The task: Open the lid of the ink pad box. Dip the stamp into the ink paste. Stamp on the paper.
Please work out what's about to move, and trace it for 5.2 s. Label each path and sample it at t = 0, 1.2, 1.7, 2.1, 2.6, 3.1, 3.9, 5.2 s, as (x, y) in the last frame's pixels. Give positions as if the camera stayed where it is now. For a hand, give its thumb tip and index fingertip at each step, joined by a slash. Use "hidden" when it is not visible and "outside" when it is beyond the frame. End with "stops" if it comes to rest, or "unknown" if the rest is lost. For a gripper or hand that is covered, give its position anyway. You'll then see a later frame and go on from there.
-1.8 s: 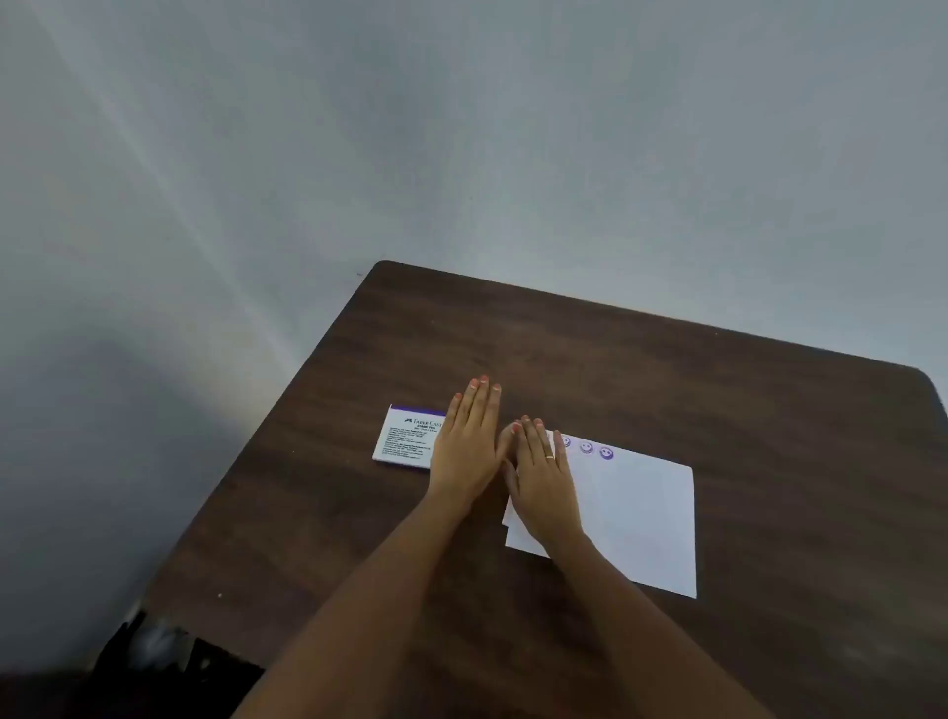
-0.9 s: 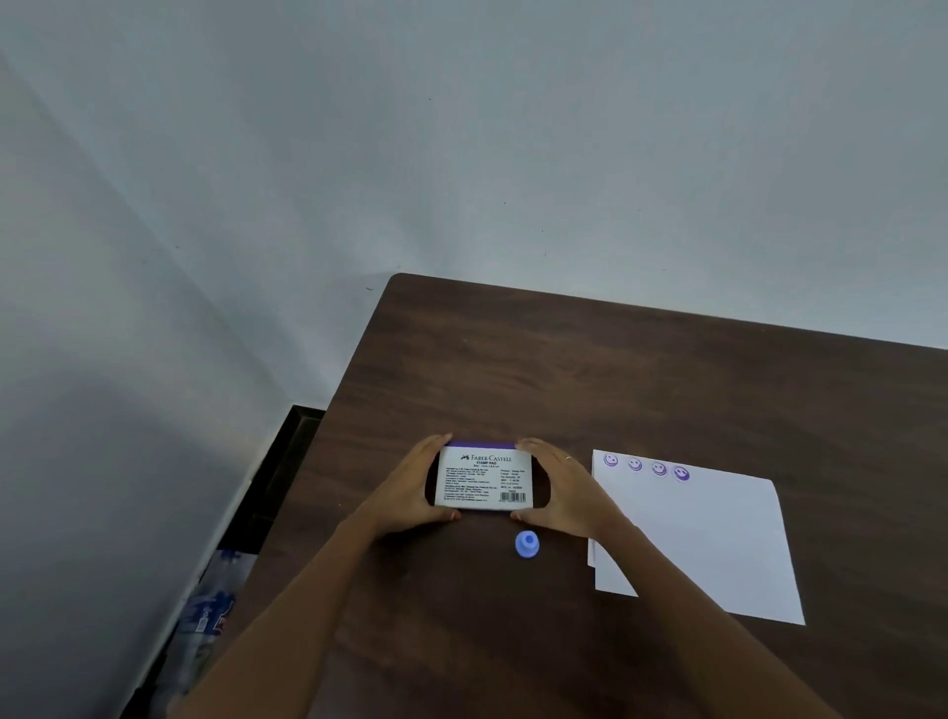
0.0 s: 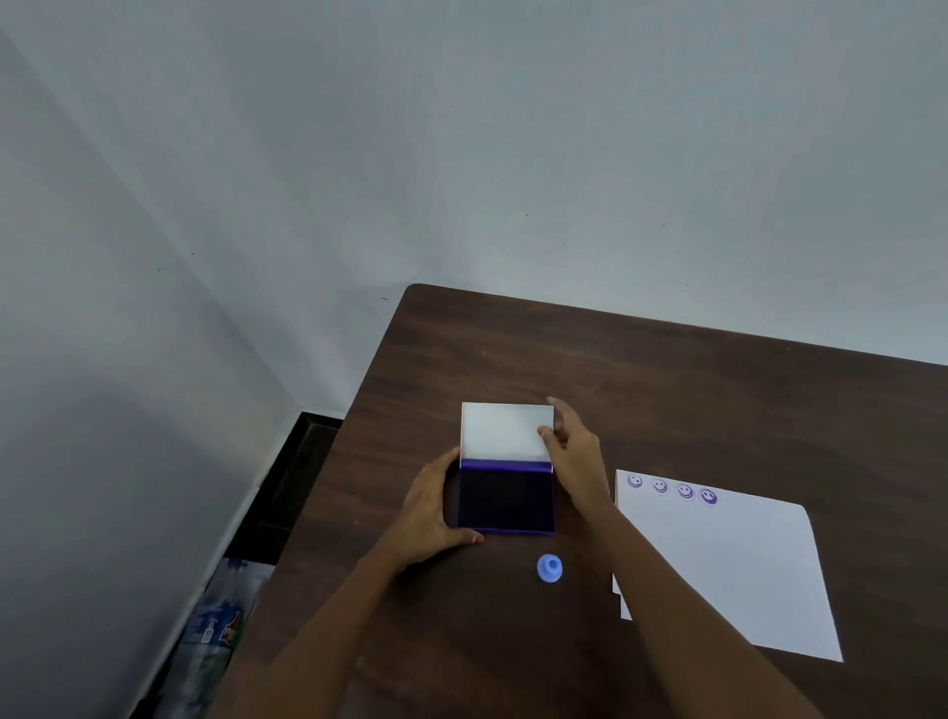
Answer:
small blue round stamp: (550, 568) (548, 568) (520, 487) (515, 493) (513, 493) (511, 493) (527, 479) (717, 516)
left hand: (486, 535)/(460, 445) (482, 541)/(465, 456) (484, 539)/(465, 457) (485, 540)/(465, 458) (485, 540)/(464, 456) (484, 542)/(464, 457) (483, 541)/(465, 456) (598, 558)/(617, 473)
right hand: (541, 428)/(549, 402) (542, 587)/(540, 545) (520, 490)/(523, 472) (514, 496)/(514, 476) (511, 505)/(510, 476) (507, 509)/(508, 478) (526, 480)/(528, 468) (716, 518)/(699, 502)

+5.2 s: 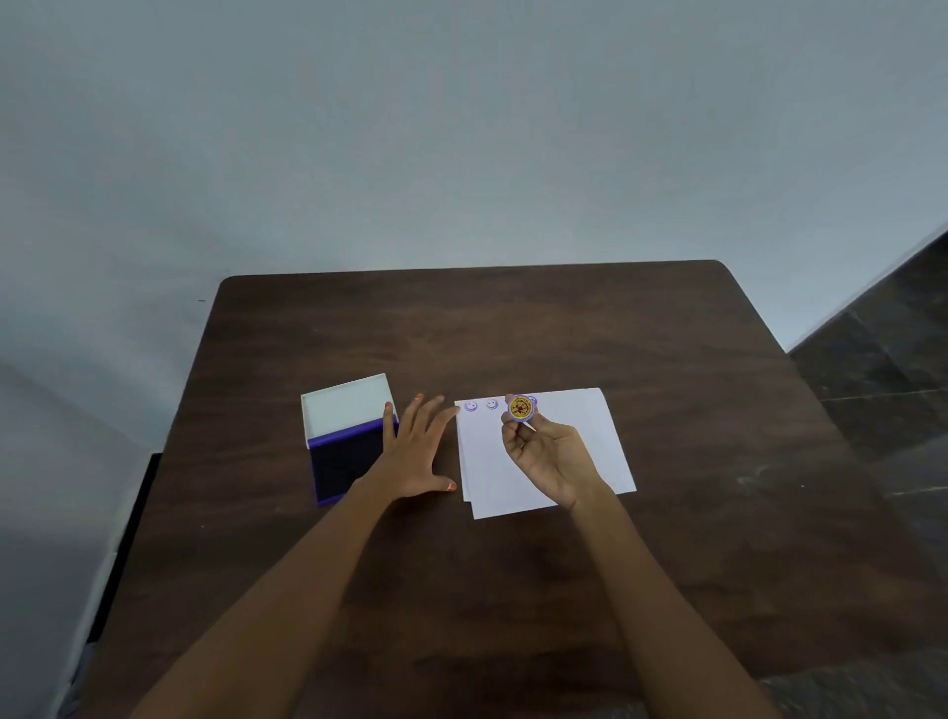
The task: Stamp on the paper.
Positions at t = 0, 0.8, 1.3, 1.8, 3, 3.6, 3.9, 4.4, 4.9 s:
small blue round stamp: (521, 408) (591, 395) (586, 390) (578, 391) (560, 389) (559, 393) stops
left hand: (454, 480)/(454, 403) (470, 477)/(465, 396) (470, 479)/(465, 395) (470, 478)/(467, 393) (479, 475)/(463, 392) stops
right hand: (522, 410)/(506, 401) (596, 395)/(592, 389) (588, 388)/(576, 379) (590, 386)/(581, 377) (563, 391)/(560, 376) (559, 395)/(558, 379) (558, 398)/(557, 382) (557, 403)/(556, 388) (556, 405)/(555, 392)

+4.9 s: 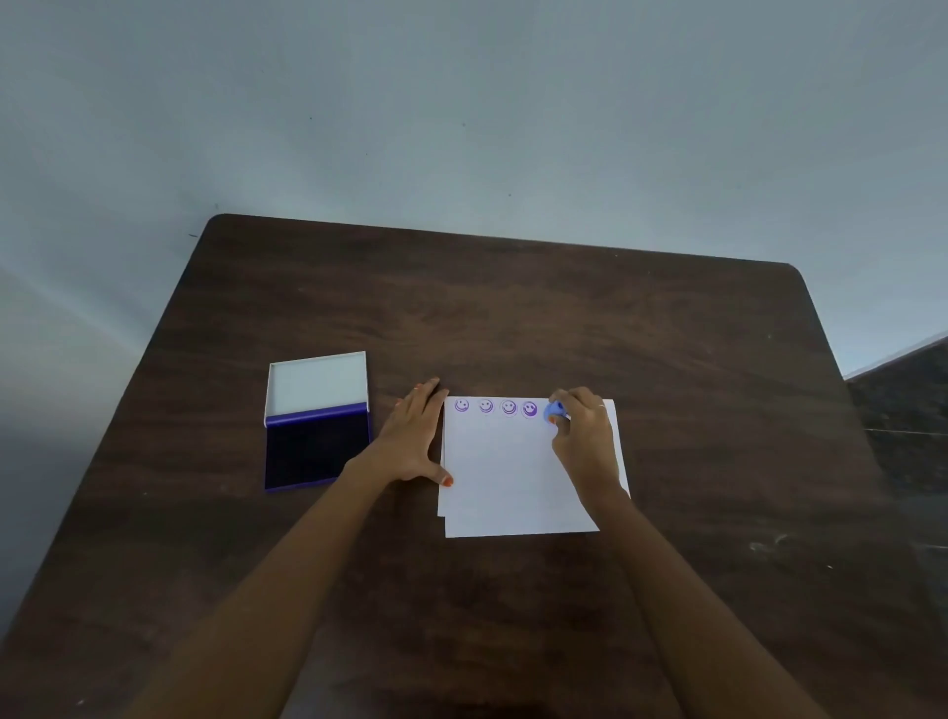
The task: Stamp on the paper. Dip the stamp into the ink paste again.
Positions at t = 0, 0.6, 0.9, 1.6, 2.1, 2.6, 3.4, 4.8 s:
small blue round stamp: (554, 411) (625, 395) (613, 400) (563, 390) (435, 388) (345, 423) stops
left hand: (454, 477)/(444, 383) (453, 477)/(443, 383) (453, 477)/(443, 382) (450, 476)/(440, 382) (347, 461)/(323, 382) (291, 494)/(259, 406) (301, 491)/(274, 405) (303, 491)/(276, 407)
right hand: (551, 419)/(553, 403) (628, 397)/(627, 388) (622, 406)/(618, 399) (577, 388)/(567, 380) (449, 383)/(440, 373) (343, 421)/(353, 403) (342, 428)/(352, 408) (343, 441)/(341, 412)

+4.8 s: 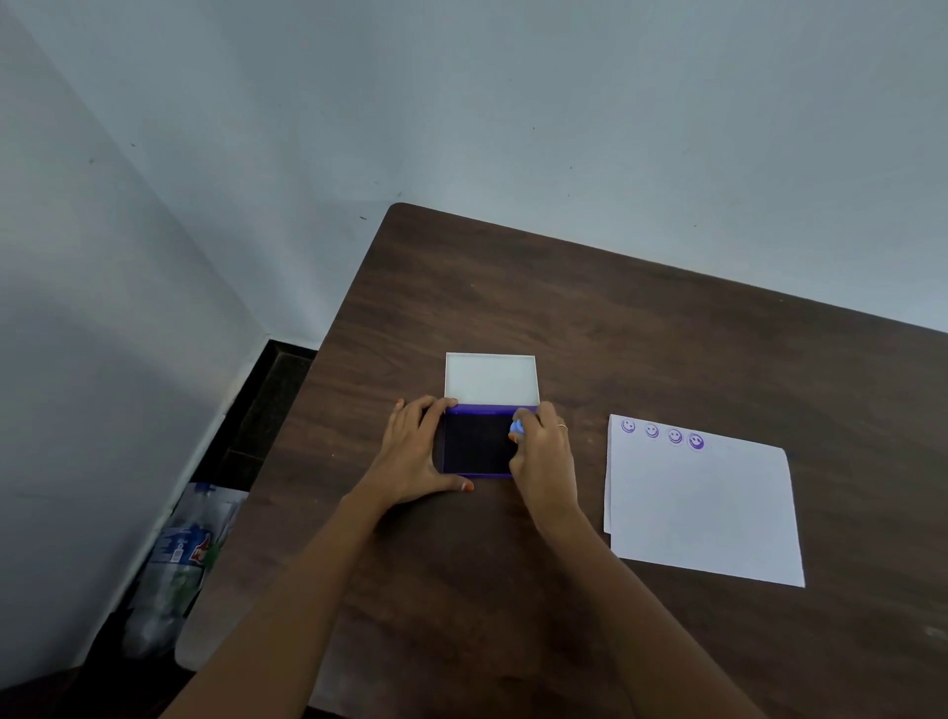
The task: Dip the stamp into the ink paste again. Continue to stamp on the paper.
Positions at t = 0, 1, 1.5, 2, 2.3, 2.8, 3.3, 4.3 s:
small blue round stamp: (517, 428) (644, 413) (763, 450) (731, 435) (750, 441) (729, 444) (725, 446) (711, 448)
left hand: (473, 481)/(452, 395) (564, 478)/(548, 397) (616, 473)/(610, 407) (613, 477)/(607, 404) (612, 478)/(606, 406) (613, 479)/(607, 407) (613, 480)/(607, 406) (626, 464)/(613, 403)
right hand: (515, 440)/(515, 412) (639, 421)/(635, 412) (775, 455)/(767, 438) (743, 437)/(744, 422) (759, 442)/(762, 428) (735, 446)/(739, 431) (728, 449)/(731, 435) (711, 475)/(728, 435)

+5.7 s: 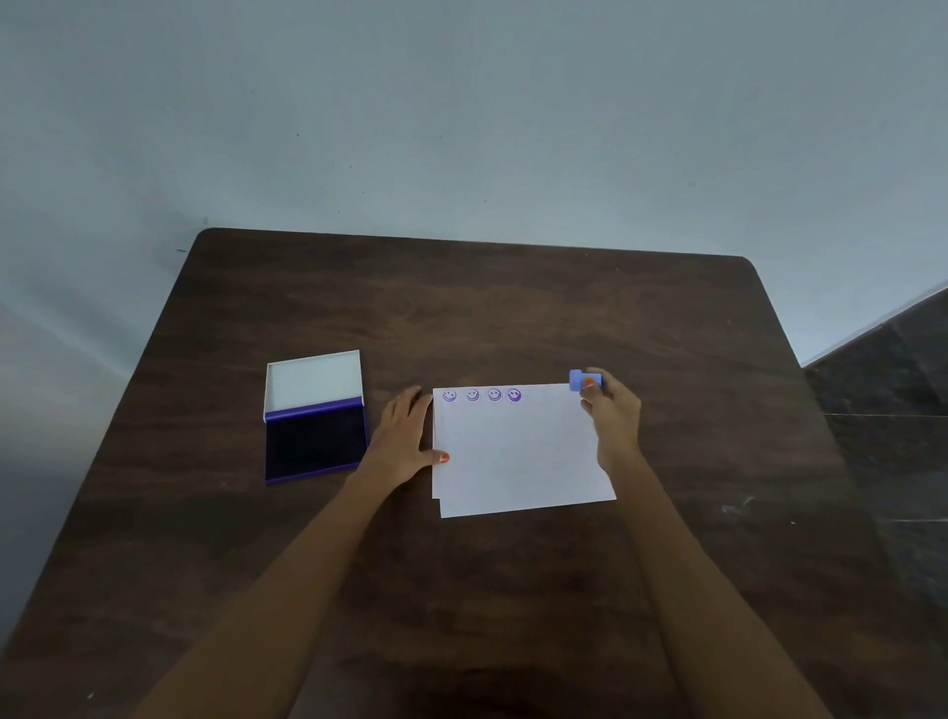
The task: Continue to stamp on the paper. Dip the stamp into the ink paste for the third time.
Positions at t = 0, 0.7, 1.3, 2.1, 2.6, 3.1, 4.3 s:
small blue round stamp: (582, 381) (580, 394) (573, 401) (416, 404) (290, 440) (281, 451) (281, 455)
left hand: (445, 452)/(426, 388) (444, 452)/(425, 390) (444, 450)/(426, 393) (327, 472)/(297, 397) (294, 485)/(252, 415) (295, 474)/(266, 410) (294, 473)/(265, 410)
right hand: (585, 381)/(581, 377) (573, 397)/(561, 383) (567, 404)/(552, 389) (421, 402)/(421, 396) (291, 439)/(297, 418) (281, 459)/(279, 426) (300, 486)/(284, 438)

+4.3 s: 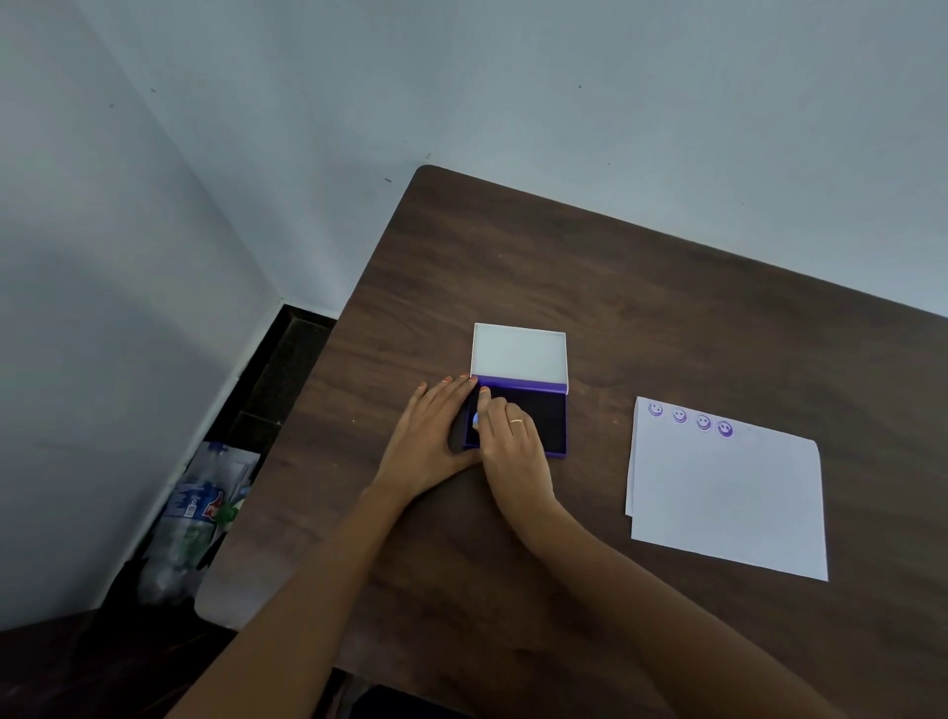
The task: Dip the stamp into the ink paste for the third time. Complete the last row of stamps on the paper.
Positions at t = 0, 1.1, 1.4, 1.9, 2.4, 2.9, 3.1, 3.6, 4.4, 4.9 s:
small blue round stamp: (477, 421) (544, 402) (553, 400) (549, 415) (524, 413) (520, 412) (522, 411) (521, 411) (582, 387) (698, 416)
left hand: (488, 443)/(472, 372) (489, 449)/(467, 371) (489, 449)/(469, 372) (492, 449)/(471, 372) (491, 448)/(470, 373) (491, 447)/(470, 372) (491, 447)/(470, 372) (491, 446)/(470, 372) (499, 450)/(483, 373) (585, 463)/(588, 411)
right hand: (486, 457)/(485, 406) (544, 409)/(528, 393) (550, 403)/(529, 385) (554, 413)/(554, 400) (521, 392)/(521, 400) (513, 394)/(521, 408) (521, 394)/(529, 407) (519, 390)/(529, 402) (595, 385)/(574, 384) (693, 414)/(685, 409)

